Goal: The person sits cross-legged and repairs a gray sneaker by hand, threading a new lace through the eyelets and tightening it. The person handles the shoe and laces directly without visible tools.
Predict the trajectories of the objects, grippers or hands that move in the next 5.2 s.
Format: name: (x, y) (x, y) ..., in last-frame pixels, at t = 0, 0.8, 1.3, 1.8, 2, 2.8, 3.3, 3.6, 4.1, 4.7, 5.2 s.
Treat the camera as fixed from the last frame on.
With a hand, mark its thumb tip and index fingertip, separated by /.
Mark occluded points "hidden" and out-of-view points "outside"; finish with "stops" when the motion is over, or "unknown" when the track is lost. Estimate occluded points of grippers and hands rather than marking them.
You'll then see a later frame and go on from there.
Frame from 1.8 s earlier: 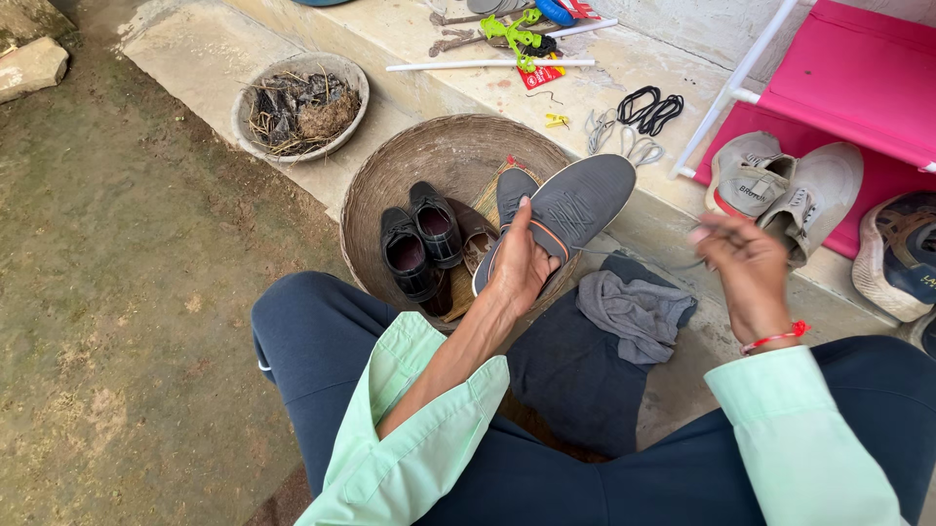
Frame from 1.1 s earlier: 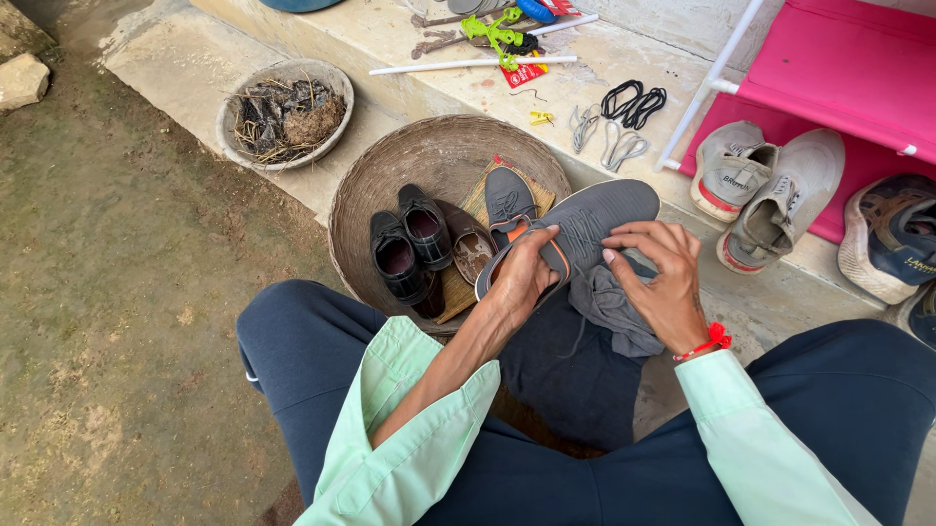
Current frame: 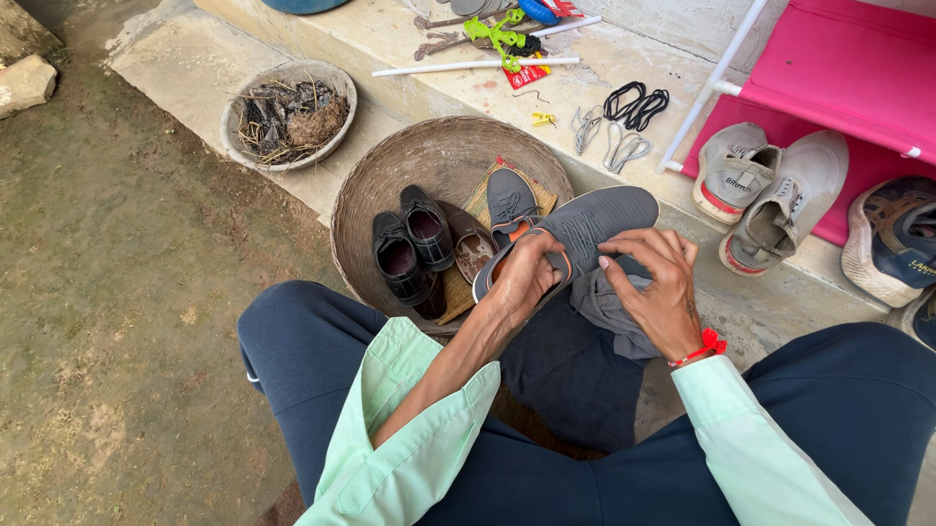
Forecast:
gray sneaker with orange lining: (570, 238) (581, 240) (582, 241) (577, 248) (579, 250) (584, 252) (587, 255) (588, 261) (587, 266) (580, 258) (576, 252)
gray shoelace: (589, 244) (596, 249) (601, 252) (597, 257) (596, 258) (591, 259) (592, 263) (591, 271) (591, 274) (587, 265) (585, 263)
left hand: (559, 242)/(570, 235) (560, 253)/(565, 250) (562, 255)/(566, 250) (562, 255)/(560, 251) (562, 259)/(566, 254) (574, 262)/(587, 258) (581, 265)/(582, 267) (587, 265)/(584, 268) (572, 255)/(580, 261) (574, 250)/(577, 253) (557, 243)/(562, 243)
right hand: (602, 264)/(604, 251) (605, 261)/(612, 254) (608, 263)/(617, 255) (605, 271)/(614, 264) (605, 269)/(611, 258) (593, 267)/(594, 252) (593, 270)/(601, 257) (592, 273)/(603, 263) (593, 277)/(604, 269) (588, 273)/(604, 269) (590, 281)/(600, 278)

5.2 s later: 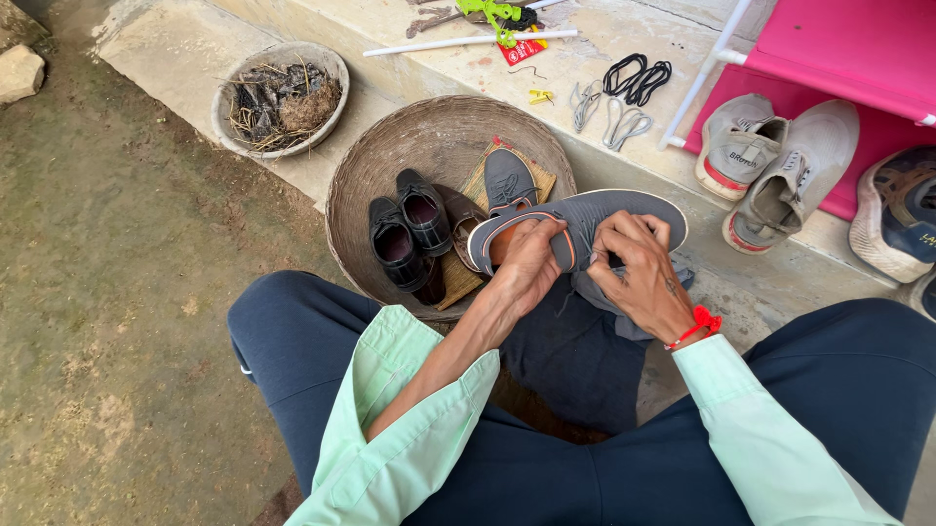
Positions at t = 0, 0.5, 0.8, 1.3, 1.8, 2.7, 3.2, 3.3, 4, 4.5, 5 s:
gray sneaker with orange lining: (578, 231) (581, 235) (570, 232) (582, 235) (583, 231) (569, 216) (579, 231) (579, 231) (588, 217) (582, 216) (581, 207)
gray shoelace: (586, 243) (587, 245) (585, 241) (589, 245) (589, 247) (600, 231) (591, 242) (605, 234) (601, 234) (603, 231) (605, 224)
left hand: (558, 222)/(563, 222) (568, 227)/(572, 229) (555, 221)/(556, 222) (574, 228)/(580, 234) (576, 229)/(585, 237) (559, 225)/(554, 216) (590, 248)/(582, 224) (588, 246)/(578, 231) (578, 253)/(574, 218) (578, 247)/(572, 212) (571, 245)/(566, 207)
right hand: (592, 261)/(602, 258) (589, 246)/(600, 247) (590, 254)/(598, 256) (591, 250)/(605, 249) (596, 249)/(612, 251) (628, 217)/(630, 221) (608, 227)/(598, 209) (639, 206)/(637, 189) (614, 248)/(621, 241) (618, 247)/(628, 235) (621, 238)/(635, 230)

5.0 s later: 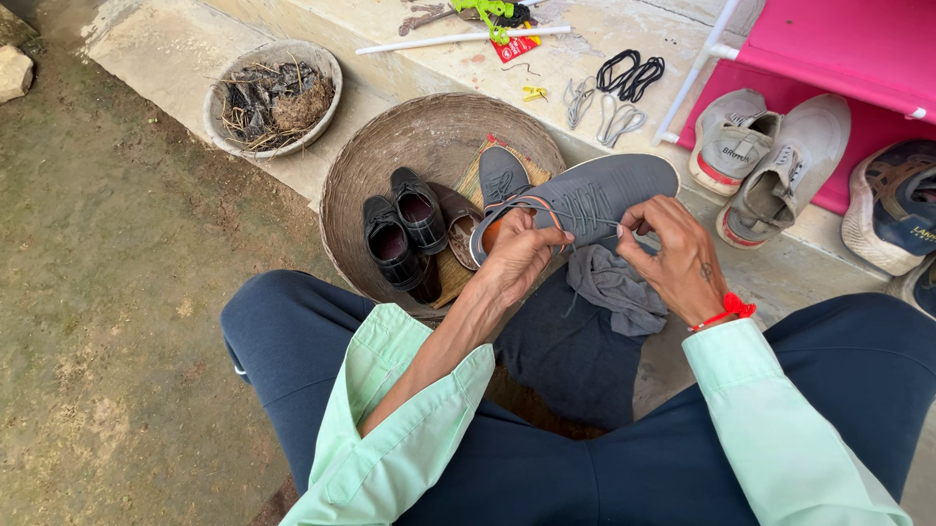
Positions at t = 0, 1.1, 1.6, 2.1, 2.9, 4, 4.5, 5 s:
gray shoelace: (600, 219) (596, 216) (589, 217) (648, 178) (583, 210) (596, 227) stops
left hand: (567, 241)/(561, 203) (561, 236)/(552, 201) (564, 241)/(555, 206) (557, 233)/(543, 193) (561, 231)/(557, 193) (586, 251)/(578, 224) (583, 252)/(584, 217) (585, 249)/(574, 224)
right hand: (616, 232)/(630, 224) (620, 222)/(630, 216) (609, 230)/(615, 223) (674, 191)/(682, 184) (606, 231)/(613, 218) (602, 237)/(603, 239) (603, 227)/(609, 217) (599, 236)/(604, 231)

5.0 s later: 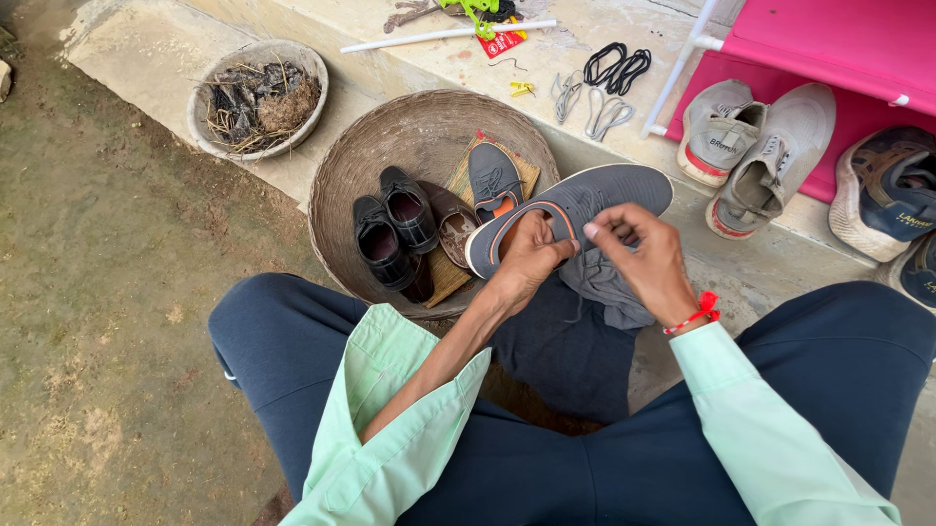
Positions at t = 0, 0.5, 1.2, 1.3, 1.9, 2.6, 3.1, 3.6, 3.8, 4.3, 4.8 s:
gray shoelace: (586, 221) (587, 218) (597, 221) (597, 222) (593, 222) (594, 224) (611, 222) stops
left hand: (578, 244)/(567, 219) (575, 244)/(570, 214) (578, 253)/(578, 223) (577, 252)/(570, 224) (578, 250)/(569, 222) (576, 249)/(579, 222) (586, 250)/(586, 225) (583, 255)/(584, 228) (587, 255)/(578, 230) stops
right hand: (592, 231)/(597, 226) (588, 234)/(594, 222) (609, 218)/(611, 210) (611, 214)/(615, 209) (600, 236)/(600, 231) (590, 240)/(594, 233) (605, 227)/(610, 218) (611, 229)/(606, 225) (613, 221)/(613, 216) (612, 224)/(607, 222) (585, 251)/(592, 233)

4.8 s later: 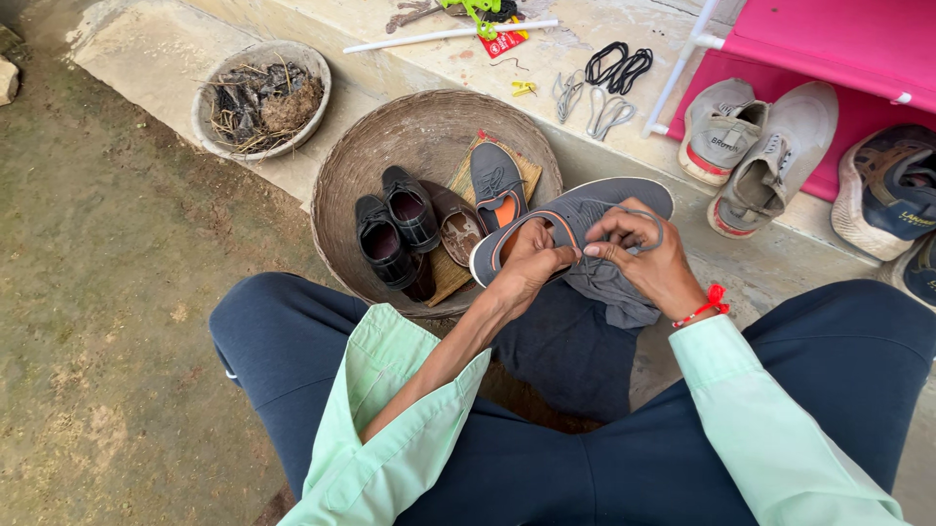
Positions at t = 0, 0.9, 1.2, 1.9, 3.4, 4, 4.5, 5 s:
gray sneaker with orange lining: (573, 225) (577, 228) (574, 229) (564, 231) (572, 243) (581, 247) (587, 256) (596, 277)
gray shoelace: (603, 224) (605, 225) (605, 226) (597, 211) (601, 226) (621, 230) (608, 252) (613, 281)
left hand: (580, 252)/(575, 230) (583, 257)/(577, 226) (582, 257)/(582, 227) (574, 248)/(561, 233) (579, 257)/(573, 243) (579, 260)/(565, 233) (587, 262)/(571, 243) (603, 272)/(592, 258)
right hand: (584, 253)/(590, 235) (599, 245)/(606, 233) (613, 242)/(606, 230) (624, 220)/(626, 208) (630, 236)/(608, 224) (635, 213)/(630, 187) (614, 227)/(611, 204) (602, 239)/(587, 208)

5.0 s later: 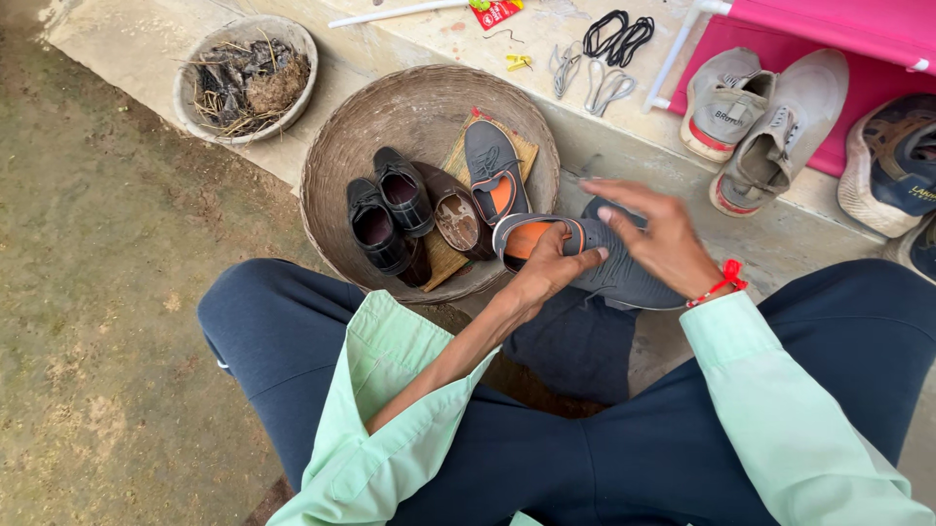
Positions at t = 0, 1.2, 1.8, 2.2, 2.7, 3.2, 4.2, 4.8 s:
gray sneaker with orange lining: (597, 257) (572, 215) (566, 213) (568, 214) (565, 215) (569, 220) (560, 210) (560, 214)
gray shoelace: (614, 262) (583, 219) stops
left hand: (604, 252)/(592, 238) (572, 216)/(568, 211) (566, 206)/(556, 198) (570, 209)/(558, 201) (566, 203)/(559, 199) (573, 208)/(568, 205) (558, 199)/(548, 194) (565, 203)/(555, 198)
right hand: (603, 218)/(587, 185) (583, 227)/(595, 227) (589, 234)/(606, 234) (584, 218)/(599, 218) (588, 228)/(605, 235) stops

